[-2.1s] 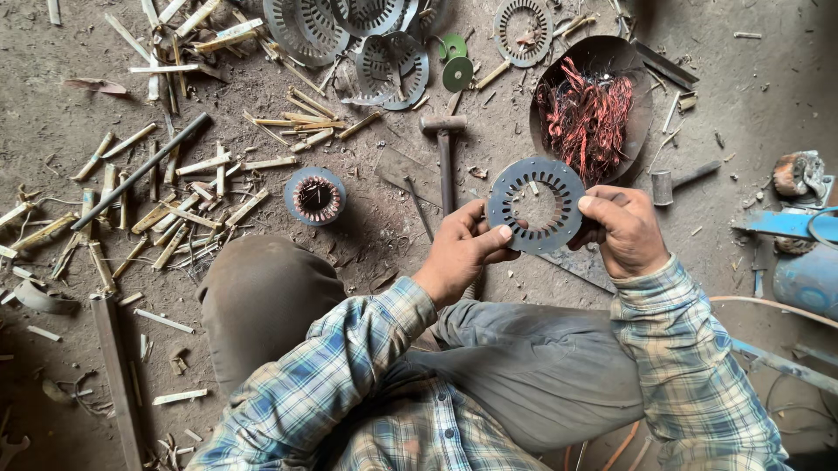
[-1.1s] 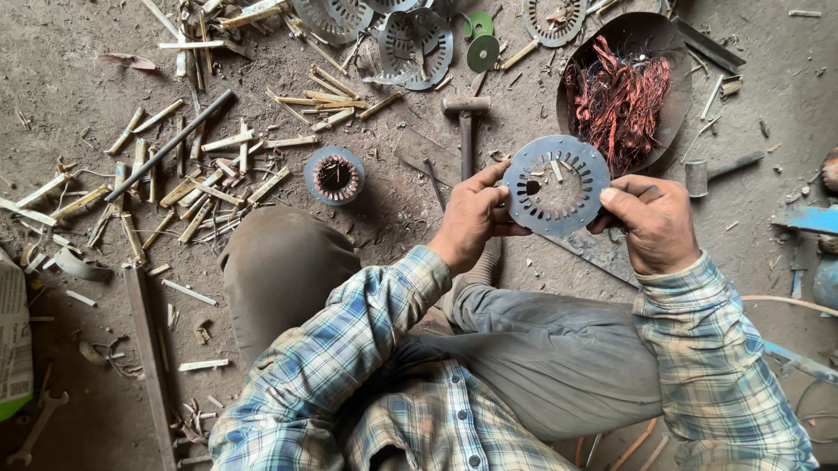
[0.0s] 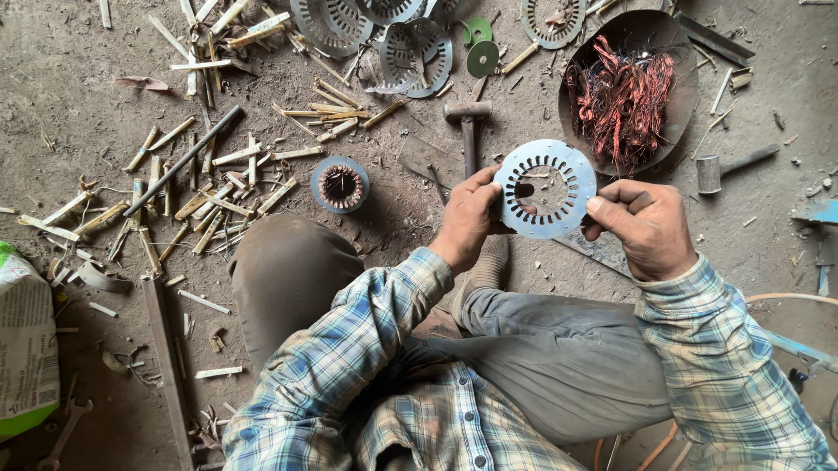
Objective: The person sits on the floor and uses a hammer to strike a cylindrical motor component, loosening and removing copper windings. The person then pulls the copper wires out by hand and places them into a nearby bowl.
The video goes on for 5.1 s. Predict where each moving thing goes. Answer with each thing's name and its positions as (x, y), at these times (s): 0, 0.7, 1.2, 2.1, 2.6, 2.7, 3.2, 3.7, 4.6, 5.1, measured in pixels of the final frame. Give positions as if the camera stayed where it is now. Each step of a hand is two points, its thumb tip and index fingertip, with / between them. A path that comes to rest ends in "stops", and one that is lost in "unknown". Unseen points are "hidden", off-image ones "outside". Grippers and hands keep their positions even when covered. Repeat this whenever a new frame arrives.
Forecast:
bare slotted steel stator core: (545, 188) (550, 181) (543, 178) (546, 158) (544, 159) (545, 159) (546, 159) (550, 179) (649, 175) (632, 189)
left hand: (496, 185)/(516, 164) (504, 180)/(520, 167) (511, 198)/(514, 163) (516, 165)/(524, 145) (516, 162)/(525, 146) (518, 165)/(527, 145) (520, 170)/(525, 142) (530, 195)/(534, 157) (554, 246)/(588, 217) (541, 226)/(540, 218)
right hand: (595, 205)/(585, 203) (610, 179)/(591, 187) (598, 176)/(578, 186) (599, 159)/(577, 164) (594, 159)/(576, 170) (592, 163)/(574, 174) (578, 179)/(562, 179) (579, 161)/(578, 141) (748, 141)/(640, 108) (731, 148)/(631, 123)

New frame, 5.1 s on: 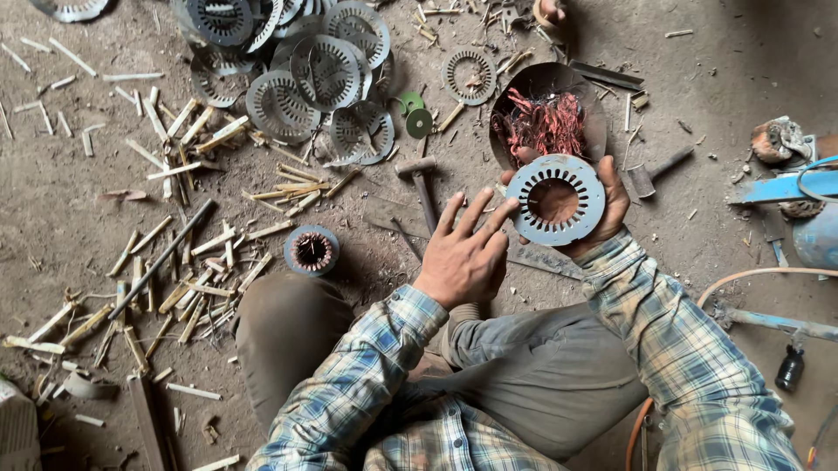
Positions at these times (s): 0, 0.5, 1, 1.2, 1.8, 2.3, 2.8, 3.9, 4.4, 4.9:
bare slotted steel stator core: (555, 200) (544, 208) (552, 197) (556, 195) (551, 196) (564, 192) (530, 195) (489, 207) (493, 203) (481, 209)
left hand: (493, 248)/(491, 242) (489, 250)/(486, 238) (498, 260)/(486, 261) (502, 263)/(492, 262) (509, 274)/(506, 261) (511, 288)/(506, 278) (512, 254)/(504, 212) (500, 252)/(493, 222) (499, 248)/(494, 217) (492, 237)/(477, 226)
right hand: (617, 152)/(538, 149) (590, 158)/(522, 164) (603, 154)/(537, 153) (607, 152)/(543, 146) (601, 155)/(540, 150) (617, 147)/(532, 151) (553, 151)/(521, 158) (508, 238)/(478, 164) (514, 234)/(483, 159) (489, 219)/(482, 175)

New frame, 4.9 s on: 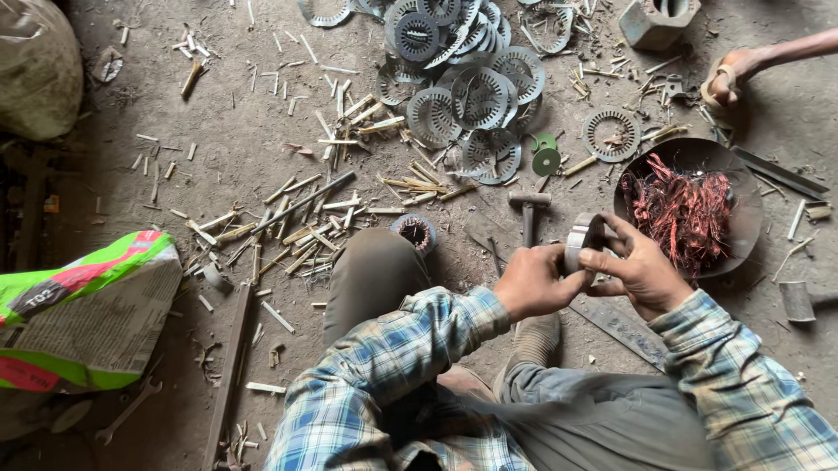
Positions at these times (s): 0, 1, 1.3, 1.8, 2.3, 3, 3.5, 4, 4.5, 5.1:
bare slotted steel stator core: (584, 246) (485, 116) hidden hidden hidden hidden hidden hidden hidden hidden
cylindrical stator with copper windings: (414, 234) (414, 234) (414, 234) (414, 234) (414, 234) (414, 233) (435, 237) (466, 250) (456, 229) (448, 238)
left hand: (587, 274)/(574, 263) (484, 142)/(482, 146) (531, 184)/(526, 168) (565, 251)/(570, 235) (395, 182)/(388, 161) (401, 229)/(394, 217) (433, 245)/(430, 230) (447, 248)/(432, 235) (447, 241)/(441, 240) (444, 236)/(432, 246)
right hand: (590, 255)/(595, 218) (595, 274)/(588, 247) (599, 279)/(592, 253) (595, 265)/(589, 239) (600, 312)/(595, 266) (604, 337)/(604, 291) (591, 321)/(579, 272) (597, 327)/(588, 280) (587, 339)/(582, 289) (588, 352)/(581, 298)

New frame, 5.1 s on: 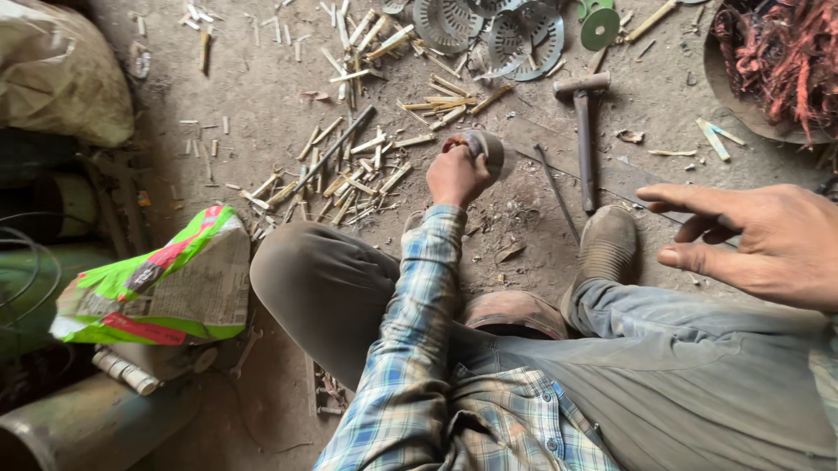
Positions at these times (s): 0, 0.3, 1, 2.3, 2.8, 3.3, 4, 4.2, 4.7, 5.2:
cylindrical stator with copper windings: (482, 156) (476, 168) (479, 174) (466, 175) (463, 181) stops
metal hammer with cylindrical head: (584, 130) (584, 130) (584, 130) (584, 130) (584, 130) (584, 130) (584, 130) (579, 123) (569, 125) (503, 205)
left hand: (482, 155)/(472, 169) (478, 187)/(479, 189) (480, 203)/(468, 133) (444, 210)/(440, 147) (453, 204)/(447, 153) (457, 205)/(445, 150) (452, 208)/(440, 156) (461, 211)/(443, 159) (465, 222)/(441, 144) (465, 214)/(445, 138)
right hand: (657, 260)/(647, 197) (659, 263)/(646, 199) (635, 226)/(657, 161) (642, 210)/(659, 178) (608, 218)/(626, 185) (617, 233)/(630, 203) (541, 172)/(550, 153) (558, 164)/(589, 146) (563, 171)/(570, 166) (501, 241)/(511, 241)

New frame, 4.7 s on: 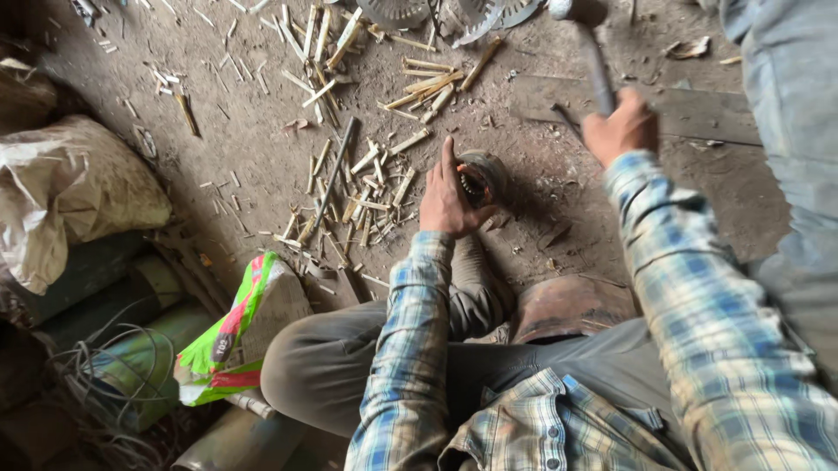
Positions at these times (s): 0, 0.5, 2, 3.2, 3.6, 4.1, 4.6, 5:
cylindrical stator with copper windings: (479, 181) (477, 170) (476, 175) (408, 154) (398, 150) (389, 152) (391, 150) (399, 151)
metal hammer with cylindrical head: (593, 58) (529, 190) (512, 168) (559, 175) (568, 208) (522, 182) (534, 160) (496, 162)
left hand: (493, 211)/(439, 135) (492, 200)/(444, 123) (481, 199)/(457, 150) (427, 171)/(380, 114) (411, 170)/(349, 120) (405, 178)/(350, 125) (404, 174)/(354, 121) (409, 169)/(369, 111)
right hand: (599, 119)/(607, 107) (537, 229)/(550, 225) (532, 200)/(538, 193) (542, 220)/(560, 196) (561, 276)/(565, 215) (543, 243)/(545, 194) (547, 224)/(547, 179) (515, 198)/(526, 167)

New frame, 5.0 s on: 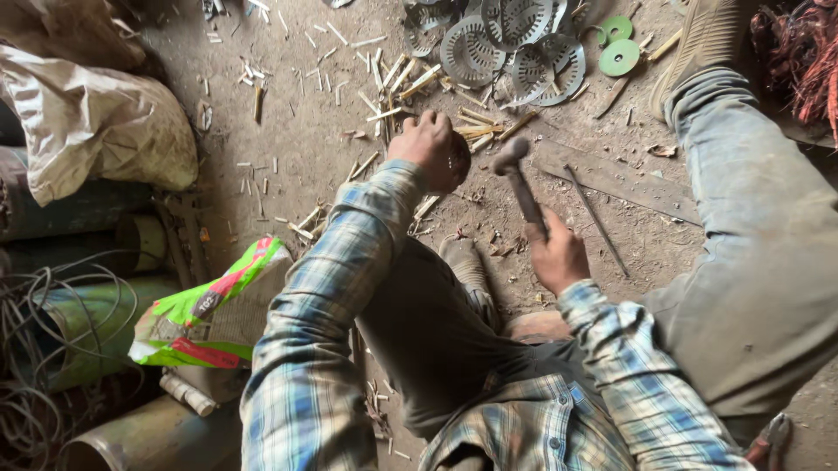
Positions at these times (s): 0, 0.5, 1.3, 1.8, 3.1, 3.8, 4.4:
cylindrical stator with copper windings: (449, 158) (452, 163) (461, 194) (456, 199) (447, 150) (452, 136) (459, 165)
metal hammer with cylindrical head: (521, 187) (508, 181) (547, 158) (532, 169) (518, 237) (492, 211) (517, 170)
left hand: (454, 173)/(437, 123) (456, 178)/(443, 134) (449, 201)/(476, 168) (446, 215)/(469, 172) (456, 148)/(427, 117) (451, 154)/(432, 112) (440, 184)/(454, 130)
right hand: (529, 218)/(540, 202) (519, 218)/(526, 203) (548, 208)/(550, 191) (534, 215)/(539, 201) (509, 249)/(513, 223) (508, 240)/(515, 220) (523, 207)/(530, 188)

